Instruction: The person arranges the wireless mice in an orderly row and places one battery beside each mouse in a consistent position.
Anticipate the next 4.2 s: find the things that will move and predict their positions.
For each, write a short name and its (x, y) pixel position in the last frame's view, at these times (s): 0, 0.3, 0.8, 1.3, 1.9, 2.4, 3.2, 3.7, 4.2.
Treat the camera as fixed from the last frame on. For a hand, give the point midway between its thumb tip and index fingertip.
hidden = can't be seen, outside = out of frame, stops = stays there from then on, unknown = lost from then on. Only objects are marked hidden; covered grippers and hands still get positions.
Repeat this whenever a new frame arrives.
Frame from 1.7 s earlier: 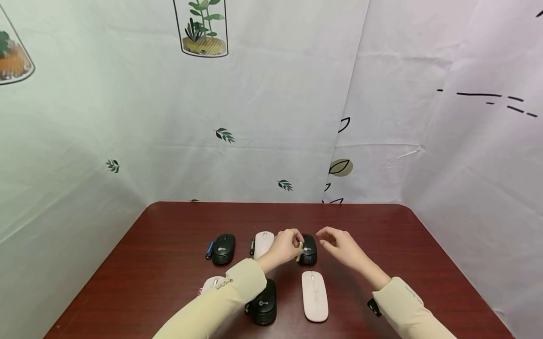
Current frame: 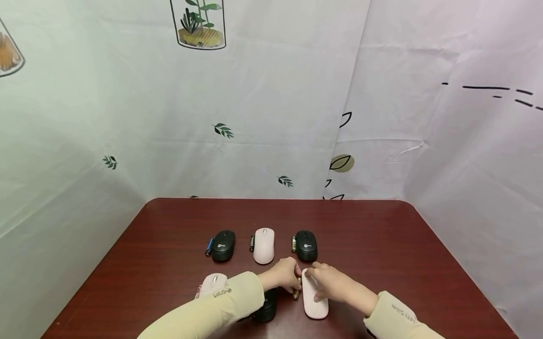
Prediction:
left hand: (296, 290) (296, 290) (296, 285) (291, 288) (253, 271) (207, 238) (198, 213) stops
right hand: (308, 294) (308, 294) (307, 294) (308, 291) (315, 266) (331, 240) (361, 214) (355, 216) (349, 218)

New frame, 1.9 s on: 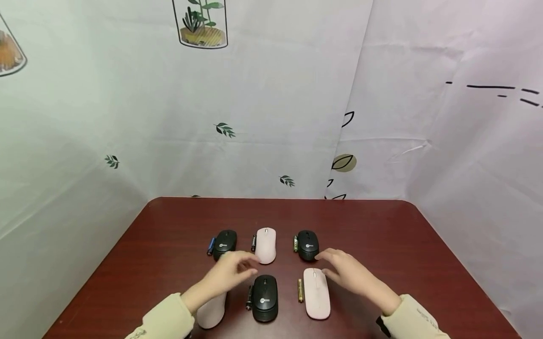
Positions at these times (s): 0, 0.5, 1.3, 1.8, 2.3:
left hand: (255, 271) (208, 237) (200, 213) stops
right hand: (317, 267) (333, 241) (364, 214) (358, 217) (352, 219)

